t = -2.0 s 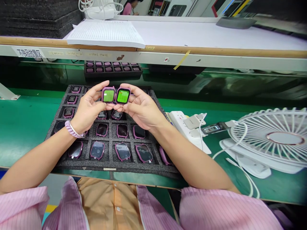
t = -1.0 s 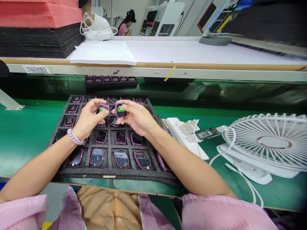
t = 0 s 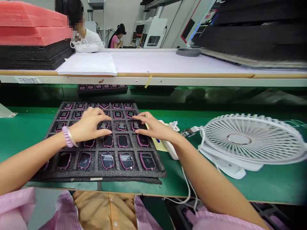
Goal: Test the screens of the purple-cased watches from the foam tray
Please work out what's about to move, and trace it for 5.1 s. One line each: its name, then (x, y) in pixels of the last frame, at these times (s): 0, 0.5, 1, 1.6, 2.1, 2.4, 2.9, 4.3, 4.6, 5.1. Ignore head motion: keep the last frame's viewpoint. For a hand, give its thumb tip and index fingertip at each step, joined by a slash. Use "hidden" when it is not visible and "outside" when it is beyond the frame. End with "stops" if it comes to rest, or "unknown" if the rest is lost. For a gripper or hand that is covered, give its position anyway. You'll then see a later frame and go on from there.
purple-cased smartwatch: (49, 142) (48, 143) (41, 130) (83, 125) (80, 123) (81, 124) stops
purple-cased smartwatch: hidden (72, 142) (77, 134) (95, 128) (96, 126) stops
left hand: (110, 132)/(109, 121) (58, 144)/(50, 141) (63, 131)/(64, 122) (92, 129)/(93, 121) (91, 127)/(91, 120) (91, 128)/(91, 120) (92, 128)/(92, 120) stops
right hand: (135, 131)/(129, 119) (75, 145)/(77, 138) (76, 139)/(75, 134) (97, 130)/(94, 121) (99, 126)/(95, 120) (99, 127)/(95, 121) (99, 127)/(95, 120) (100, 128)/(96, 121) (100, 128)/(96, 121) (100, 125)/(96, 119)

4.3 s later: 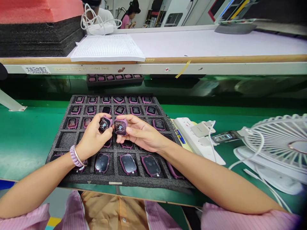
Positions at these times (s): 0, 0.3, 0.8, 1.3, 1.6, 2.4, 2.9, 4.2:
purple-cased smartwatch: (105, 125) (105, 125) (104, 124) (110, 123) (112, 125) stops

